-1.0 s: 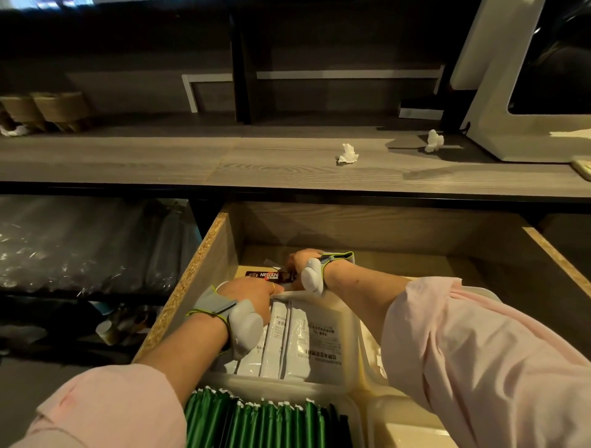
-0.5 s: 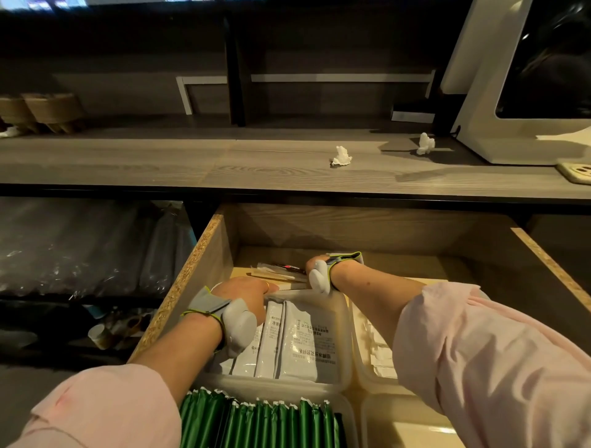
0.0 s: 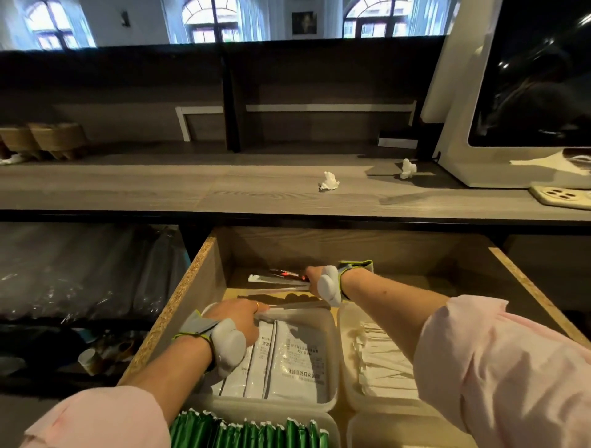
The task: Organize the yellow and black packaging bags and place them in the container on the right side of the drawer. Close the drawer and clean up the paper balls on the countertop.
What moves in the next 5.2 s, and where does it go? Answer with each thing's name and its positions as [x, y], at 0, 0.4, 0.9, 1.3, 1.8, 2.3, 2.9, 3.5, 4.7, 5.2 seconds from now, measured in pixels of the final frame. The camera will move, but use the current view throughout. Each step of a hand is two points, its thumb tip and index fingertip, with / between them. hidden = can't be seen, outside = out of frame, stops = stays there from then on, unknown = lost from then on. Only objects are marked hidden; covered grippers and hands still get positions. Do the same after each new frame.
dark brown coffee sachet: [294, 275] [291, 295] [297, 250] [345, 302] outside outside outside outside hidden hidden
bunch of white paper-wrapped stirrers: [282, 282] [284, 305] [284, 254] [322, 301] [323, 325] [330, 327] [353, 325] [406, 346] hidden hidden
wooden drawer: [340, 362] [340, 362] [340, 362] [340, 362] [340, 362] [340, 362] [340, 362] [340, 362] outside [352, 344]
left hand: [257, 322]/[270, 311] [259, 322]/[272, 307] [289, 291]/[273, 279] [325, 283]/[353, 293] [332, 315]/[342, 312] [338, 313]/[352, 313] [352, 283]/[367, 299] [368, 286]/[375, 283] outside [375, 399]/[362, 360]
right hand: [312, 285]/[312, 278] [324, 301]/[327, 299] [304, 272]/[305, 278] [342, 305]/[345, 319] outside/[437, 441] [422, 401]/[417, 402] [376, 286]/[369, 269] [434, 347]/[432, 341] outside [377, 396]/[373, 366]

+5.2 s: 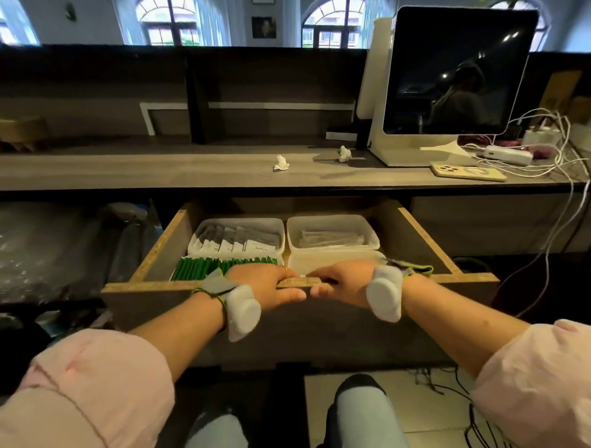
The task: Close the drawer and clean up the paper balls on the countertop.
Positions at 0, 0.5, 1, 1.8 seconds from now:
wooden drawer: [295, 272] [293, 242] [294, 224] [296, 233]
left hand: [306, 293]/[301, 277] [297, 227]/[286, 188] [280, 206]/[285, 184] [286, 173]/[285, 168]
right hand: [306, 290]/[308, 280] [297, 227]/[303, 191] [299, 205]/[305, 186] [317, 169]/[337, 145]

